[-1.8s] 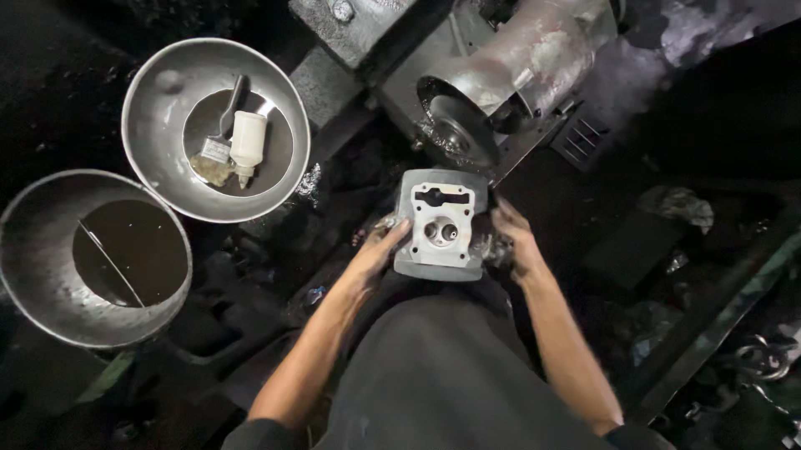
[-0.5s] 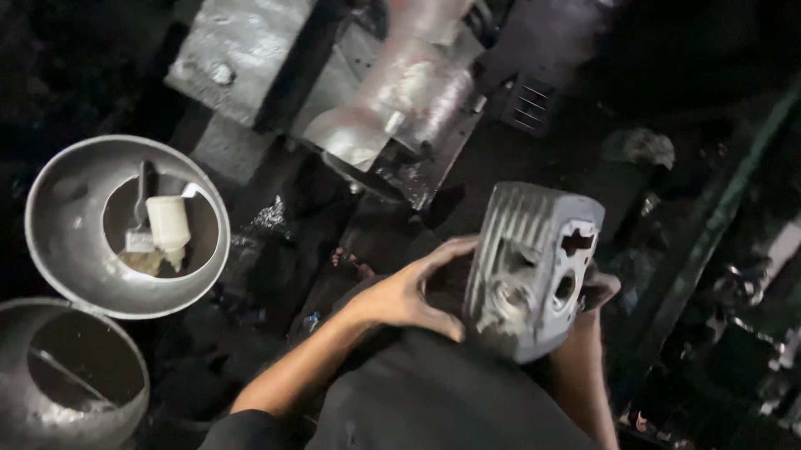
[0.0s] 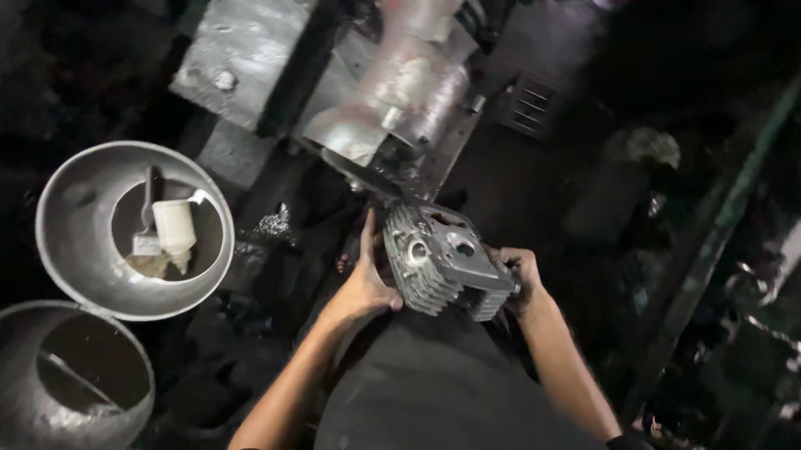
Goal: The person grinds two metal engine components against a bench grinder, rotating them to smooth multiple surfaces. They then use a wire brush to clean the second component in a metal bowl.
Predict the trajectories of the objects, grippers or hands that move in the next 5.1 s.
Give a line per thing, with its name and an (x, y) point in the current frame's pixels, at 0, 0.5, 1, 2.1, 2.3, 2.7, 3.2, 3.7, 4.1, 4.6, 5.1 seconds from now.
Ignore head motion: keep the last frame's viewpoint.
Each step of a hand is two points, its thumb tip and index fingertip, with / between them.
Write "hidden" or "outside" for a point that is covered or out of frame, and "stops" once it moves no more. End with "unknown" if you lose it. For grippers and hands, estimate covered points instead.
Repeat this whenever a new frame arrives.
finned metal engine cylinder head: (447, 262) (420, 237) (425, 235) (373, 344) (363, 341) (322, 353) (363, 301) (397, 284) (396, 264) (372, 250) (389, 244)
left hand: (404, 307)/(367, 216) (370, 262)/(358, 213) (378, 256)/(360, 217) (328, 403)/(309, 321) (324, 410)/(293, 327) (235, 348)/(282, 292) (300, 330)/(317, 297) (337, 338)/(332, 288) (341, 313)/(324, 252) (316, 270)/(304, 230) (334, 252)/(320, 218)
right hand: (499, 254)/(482, 254) (467, 215)/(454, 220) (472, 215)/(463, 221) (445, 363)/(401, 283) (433, 342)/(380, 274) (372, 280)/(343, 270) (408, 241)/(380, 236) (419, 214)/(394, 234) (416, 191)/(379, 218) (396, 184)/(354, 208) (406, 186)/(376, 206)

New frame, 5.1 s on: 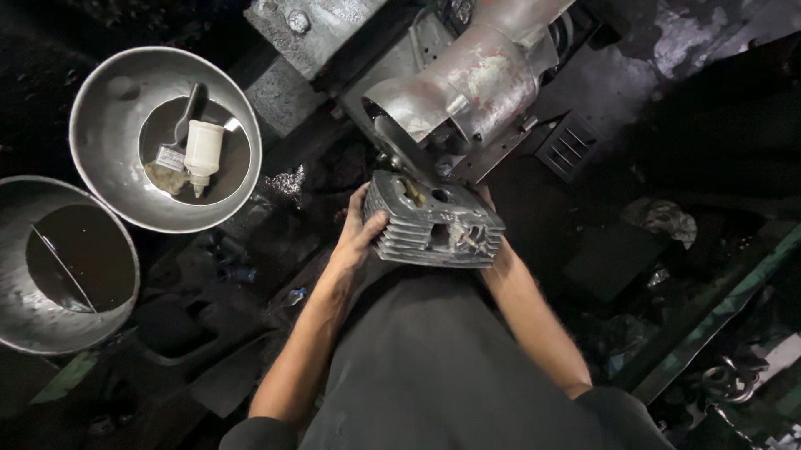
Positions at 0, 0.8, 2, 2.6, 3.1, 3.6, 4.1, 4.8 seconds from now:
finned metal engine cylinder head: (433, 222) (414, 219) (360, 305) (374, 282) (416, 246) (427, 244) (432, 257) (453, 306)
left hand: (384, 214)/(373, 182) (364, 236)/(345, 195) (221, 423)/(195, 362) (302, 249)/(337, 212) (351, 227)/(362, 201) (358, 239)/(365, 201) (363, 265)/(365, 214) (367, 297)/(383, 252)
right hand: (464, 172)/(427, 185) (442, 171)/(409, 184) (391, 249)/(369, 270) (421, 220)/(403, 233) (469, 207)/(434, 221) (465, 202)/(443, 209) (477, 212)/(446, 224) (507, 248)/(470, 271)

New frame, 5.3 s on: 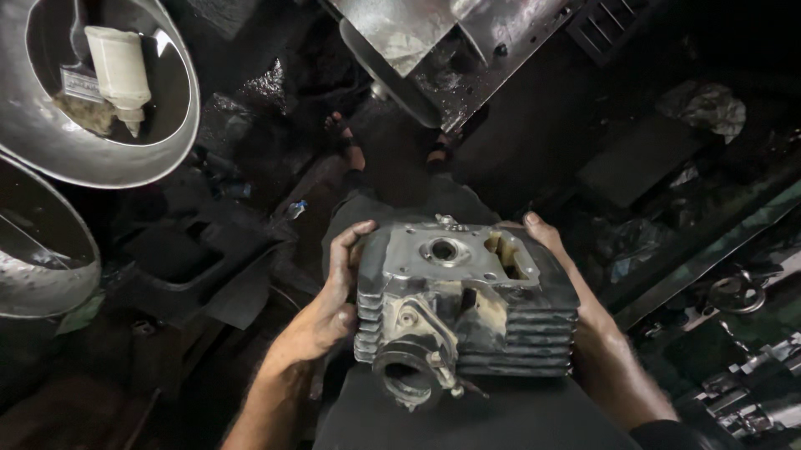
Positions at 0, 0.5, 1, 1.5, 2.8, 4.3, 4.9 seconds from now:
finned metal engine cylinder head: (463, 300) (463, 301) (431, 287) (431, 284) (459, 285) (445, 176) (521, 227)
left hand: (339, 318)/(367, 223) (345, 324)/(375, 223) (317, 250)/(385, 208) (312, 277)/(382, 213) (361, 330)/(369, 215) (395, 199)/(355, 145) (438, 260)/(415, 181)
right hand: (533, 218)/(493, 237) (538, 219)/(499, 234) (534, 222)/(486, 231) (529, 219)/(485, 227) (526, 222)/(496, 219) (502, 121)/(461, 121) (609, 170)/(567, 161)

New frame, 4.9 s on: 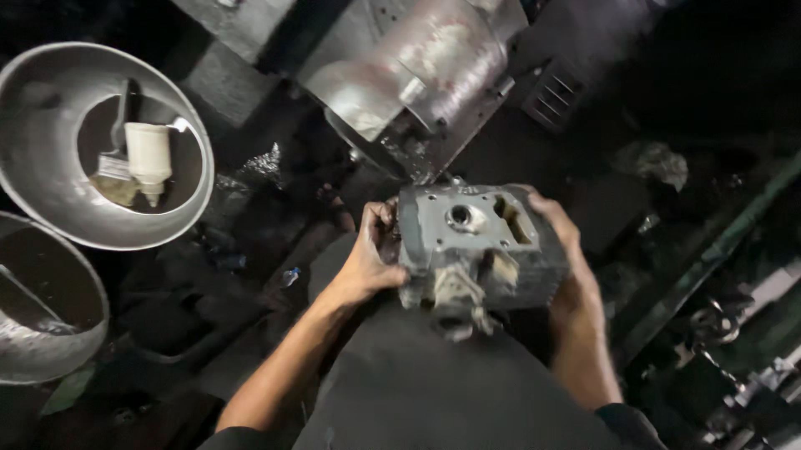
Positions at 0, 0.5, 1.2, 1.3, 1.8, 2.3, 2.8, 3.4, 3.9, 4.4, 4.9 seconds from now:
finned metal engine cylinder head: (478, 250) (513, 295) (484, 295) (472, 298) (424, 292) (441, 289) (441, 275) (441, 274) (373, 277) (284, 291) (243, 292)
left hand: (410, 279)/(390, 220) (410, 295)/(424, 254) (389, 304)/(406, 261) (374, 307)/(399, 263) (326, 309)/(370, 257) (349, 317)/(364, 259) (354, 292)/(357, 252) (348, 276)/(354, 236) (286, 288)/(308, 234) (201, 317)/(203, 253) (169, 290)/(188, 241)
right hand: (539, 200)/(510, 197) (588, 259)/(600, 227) (569, 240)/(530, 246) (555, 237)/(519, 241) (512, 246)/(483, 253) (510, 234)/(480, 244) (511, 225)/(495, 243) (505, 221)/(482, 226) (442, 249)/(439, 230) (350, 262)/(356, 232) (310, 293)/(347, 233)

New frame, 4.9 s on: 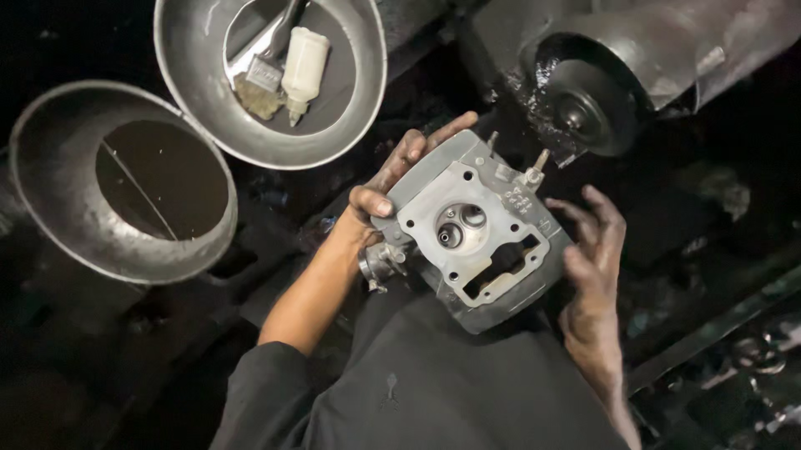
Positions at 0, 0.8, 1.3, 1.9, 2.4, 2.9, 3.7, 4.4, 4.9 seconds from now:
finned metal engine cylinder head: (471, 230) (506, 238) (541, 242) (582, 333) (584, 331) (518, 222) (524, 189) (600, 224) (696, 274)
left hand: (387, 210)/(411, 160) (450, 178)/(490, 142) (432, 253)/(460, 180) (468, 392)/(498, 394) (482, 404)/(535, 372) (450, 225)/(457, 197) (505, 243)/(476, 200) (583, 254)/(567, 200) (591, 242)/(595, 215)
right hand: (562, 247)/(582, 189) (588, 223)/(546, 220) (620, 194)/(560, 245) (673, 319)/(576, 258) (655, 279)/(578, 248) (626, 196)/(595, 231) (568, 179)/(536, 177) (636, 225)/(614, 218) outside/(765, 201)

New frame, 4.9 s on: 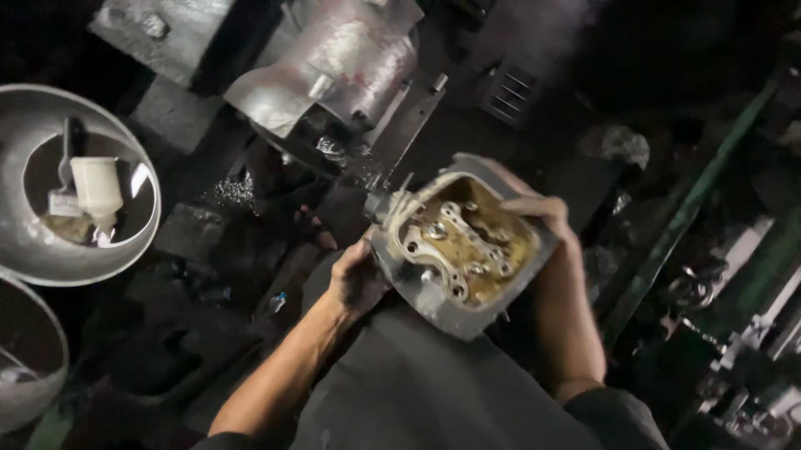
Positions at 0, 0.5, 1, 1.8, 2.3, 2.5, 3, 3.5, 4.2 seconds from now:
finned metal engine cylinder head: (461, 246) (368, 224) (379, 205) (463, 220) (474, 246) (443, 241) (354, 221) (360, 209) (362, 217)
left hand: (365, 249)/(400, 219) (338, 278)/(287, 220) (328, 222)/(310, 190) (405, 237)/(399, 189) (397, 240)/(433, 187) (356, 233)/(397, 205) (298, 241)/(278, 206) (307, 214)/(287, 179) (313, 224)/(288, 191)
right hand: (525, 212)/(472, 167) (408, 179)/(388, 190) (426, 169)/(403, 171) (520, 223)/(505, 209) (578, 196)/(546, 156) (480, 157)/(438, 147) (387, 158)/(362, 166) (382, 163)/(362, 170) (376, 168)/(364, 168)

